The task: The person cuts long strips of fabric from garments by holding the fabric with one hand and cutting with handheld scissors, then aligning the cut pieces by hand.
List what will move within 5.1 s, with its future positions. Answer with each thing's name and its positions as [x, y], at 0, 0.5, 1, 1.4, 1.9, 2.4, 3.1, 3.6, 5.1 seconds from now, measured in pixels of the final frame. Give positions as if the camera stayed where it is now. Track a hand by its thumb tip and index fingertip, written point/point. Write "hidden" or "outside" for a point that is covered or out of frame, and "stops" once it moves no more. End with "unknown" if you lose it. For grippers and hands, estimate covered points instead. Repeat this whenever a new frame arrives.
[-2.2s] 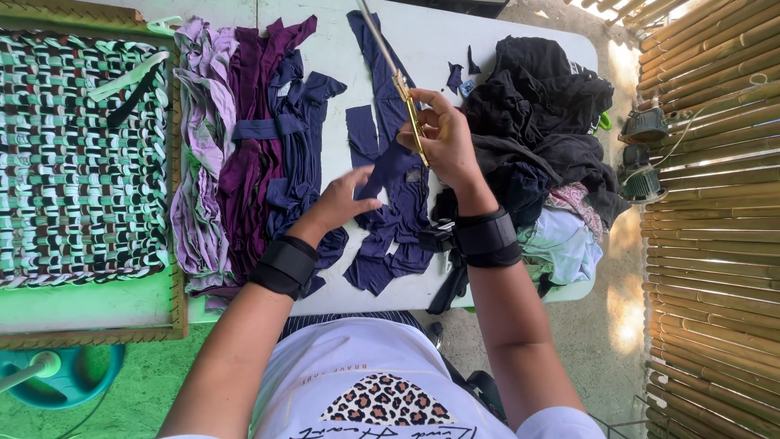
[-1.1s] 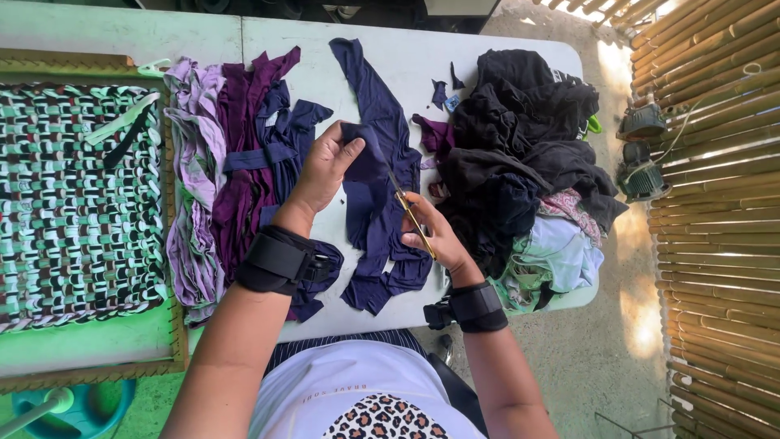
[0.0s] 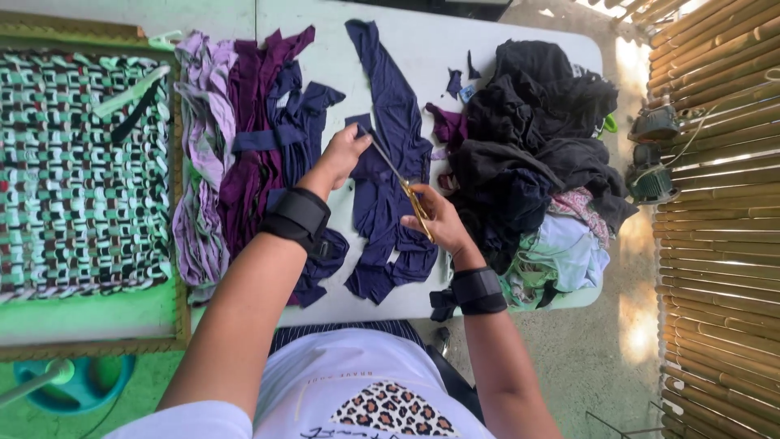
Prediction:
gold-handled scissors: [406, 187] [405, 185] [407, 188] [406, 184] [413, 177] [428, 179] [421, 181] [419, 175] [419, 175]
long navy fabric strip: [364, 152] [367, 153] [368, 156] [376, 162] [367, 164] [323, 143] [355, 154] [368, 170] [363, 183]
left hand: [371, 138]/[374, 141] [373, 137]/[377, 139] [370, 134]/[376, 136] [383, 145]/[374, 152] [374, 148]/[373, 151] [297, 130]/[301, 130] [336, 144]/[334, 145] [356, 159]/[358, 163] [342, 188]/[355, 163]
right hand: [401, 221]/[408, 192] [400, 222]/[410, 194] [404, 225]/[415, 198] [399, 221]/[411, 194] [403, 211]/[414, 188] [429, 202]/[432, 181] [414, 210]/[408, 197] [373, 186]/[368, 145] [396, 179]/[389, 185]

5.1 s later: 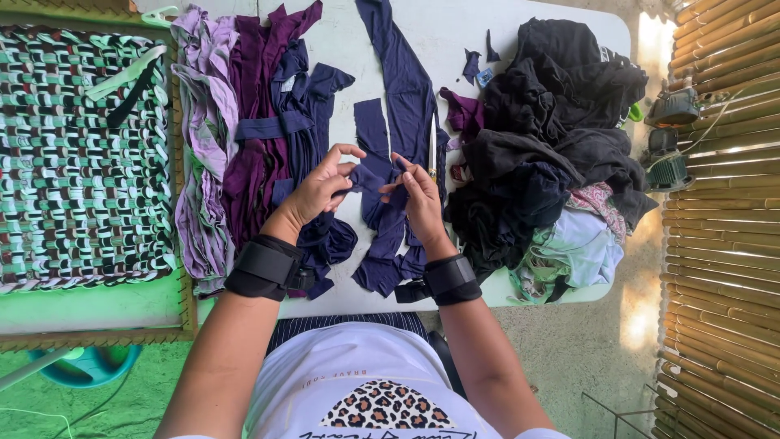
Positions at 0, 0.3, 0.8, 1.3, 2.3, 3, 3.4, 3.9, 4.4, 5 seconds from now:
long navy fabric strip: [370, 178] [379, 191] [385, 184] [409, 194] [400, 176] [400, 176] [396, 169] [389, 174] [375, 162] [390, 177]
left hand: [348, 184]/[362, 157] [352, 197]/[364, 172] [374, 191]/[376, 168] [394, 179]/[390, 174] [406, 185]/[408, 173] [402, 184]/[401, 171] [403, 176]/[401, 160] [401, 171]/[392, 170] [385, 159]/[382, 166] [383, 187]/[387, 163]
right hand: [405, 173]/[398, 180] [412, 165]/[405, 174] [407, 166]/[409, 172] [450, 156]/[445, 161] [407, 170]/[408, 169] [415, 165]/[417, 166] [429, 164]/[410, 173] [418, 166]/[409, 170] [397, 177]/[400, 163] [415, 163]/[408, 165]

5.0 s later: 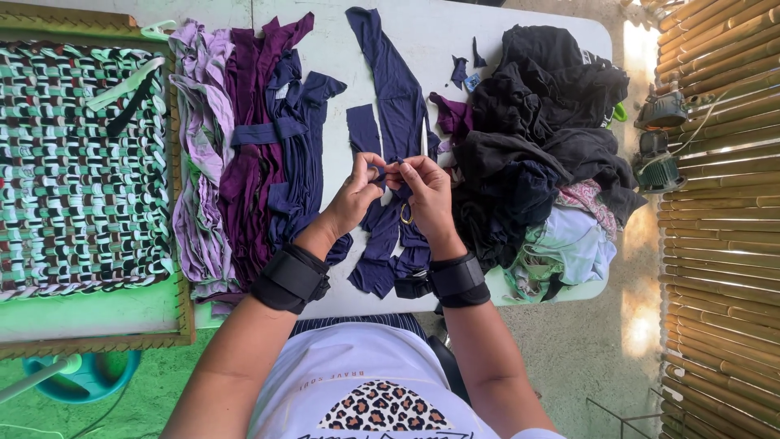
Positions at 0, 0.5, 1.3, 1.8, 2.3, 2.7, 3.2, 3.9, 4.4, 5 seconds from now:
long navy fabric strip: [384, 177] [391, 177] [386, 178] [385, 186] [374, 185] [366, 188] [386, 191] stops
left hand: [377, 187]/[381, 164] [387, 172]/[389, 174] [381, 174]/[379, 173] [392, 187]/[391, 183] [371, 168]/[375, 169] [365, 163]/[368, 165] [384, 186]/[385, 180] [379, 184]/[377, 185] [383, 195]/[381, 192] [383, 184]/[382, 178]
right hand: [408, 163]/[401, 164] [404, 167]/[399, 169] [396, 173]/[396, 171] [396, 164]/[392, 167] [379, 190]/[381, 171] [374, 195]/[376, 185] [390, 177]/[387, 176] [391, 185]/[383, 176] [386, 184]/[386, 186] [385, 184]/[389, 182]

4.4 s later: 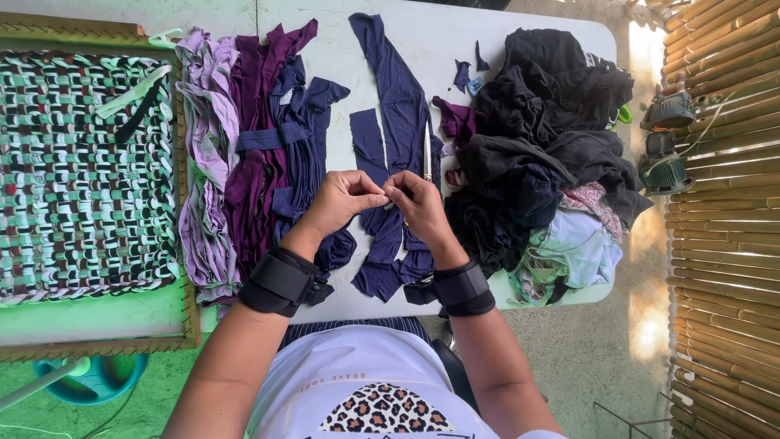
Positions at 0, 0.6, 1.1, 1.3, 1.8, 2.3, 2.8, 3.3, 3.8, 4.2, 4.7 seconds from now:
long navy fabric strip: [385, 199] [384, 194] [378, 190] [376, 192] [375, 192] [377, 201] [375, 215] [382, 211] [377, 216] [327, 178] [316, 160]
left hand: [383, 199]/[381, 195] [383, 187]/[382, 182] [376, 176]/[383, 185] [374, 179]/[382, 186] [373, 170]/[368, 171] [381, 183]/[373, 184] [367, 214]/[372, 204] [381, 206]/[383, 212] [378, 207]/[376, 216] [297, 174]/[293, 169] [289, 156]/[288, 149]
right hand: [386, 188]/[387, 190] [385, 187]/[389, 185] [387, 183]/[386, 175] [387, 188]/[385, 181] [387, 194]/[389, 192] [379, 196]/[374, 204] [379, 211]/[383, 220] [392, 196]/[397, 216] [383, 211]/[395, 224] [422, 207]/[424, 203] [418, 209]/[430, 195]

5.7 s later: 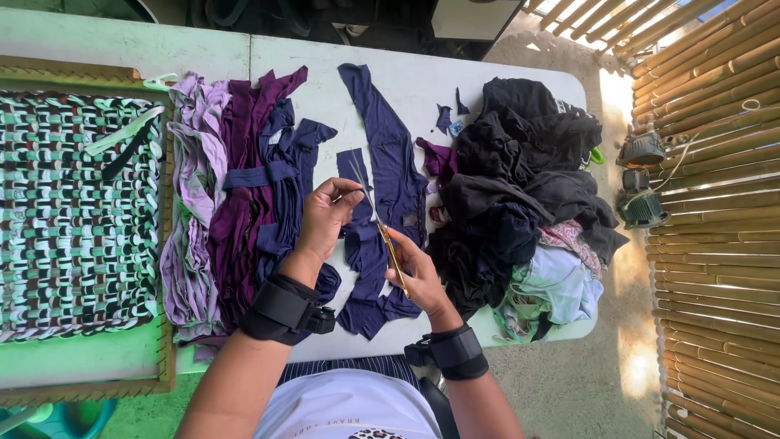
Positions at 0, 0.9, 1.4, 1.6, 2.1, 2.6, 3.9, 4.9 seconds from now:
gold-handled scissors: [381, 227] [383, 228] [402, 215] [400, 193] [387, 184] [382, 226] [393, 199] [384, 215]
long navy fabric strip: [358, 207] [361, 208] [366, 212] [366, 215] [366, 225] [346, 211] [354, 212] [359, 217]
left hand: [361, 194]/[359, 190] [365, 200]/[367, 197] [352, 209]/[364, 194] [356, 227]/[372, 194] [365, 225]/[369, 214] [353, 199]/[349, 193] [347, 209]/[349, 188] [365, 219]/[362, 216]
right hand: [383, 272]/[387, 229] [384, 269]/[388, 232] [392, 244]/[397, 215] [378, 229]/[395, 193] [371, 224]/[391, 187] [374, 265]/[388, 225] [376, 239]/[395, 203] [379, 253]/[392, 215]

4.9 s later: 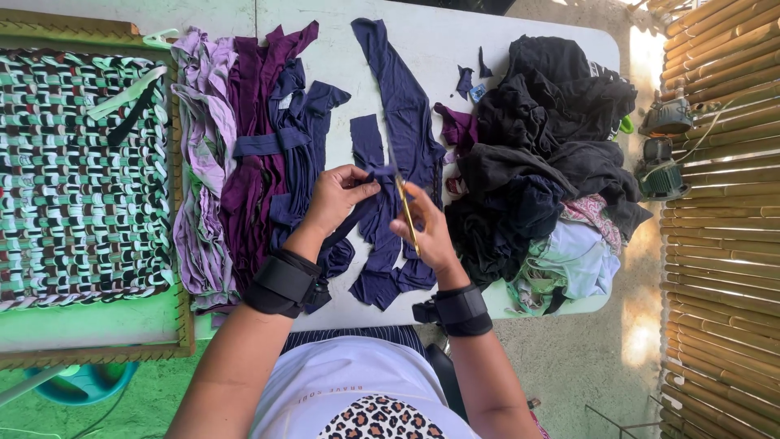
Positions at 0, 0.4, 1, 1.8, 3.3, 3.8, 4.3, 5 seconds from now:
gold-handled scissors: [399, 183] [396, 203] [398, 201] [437, 187] [423, 188] stops
long navy fabric strip: [372, 185] [362, 183] [366, 183] [347, 183] [345, 216] [382, 210] [350, 222] [393, 201]
left hand: [378, 187]/[374, 184] [376, 185]/[370, 182] [380, 185]/[374, 183] [320, 181]/[328, 178] [281, 213]/[260, 177] [338, 230]/[337, 232] [317, 262]/[312, 242] [398, 195]/[407, 189]
right hand: [391, 223]/[406, 184] [387, 243]/[401, 202] [386, 242]/[400, 204] [429, 218]/[444, 190] [438, 196]/[426, 199] [468, 180]/[471, 184] [403, 190]/[395, 176] [433, 178]/[412, 177]

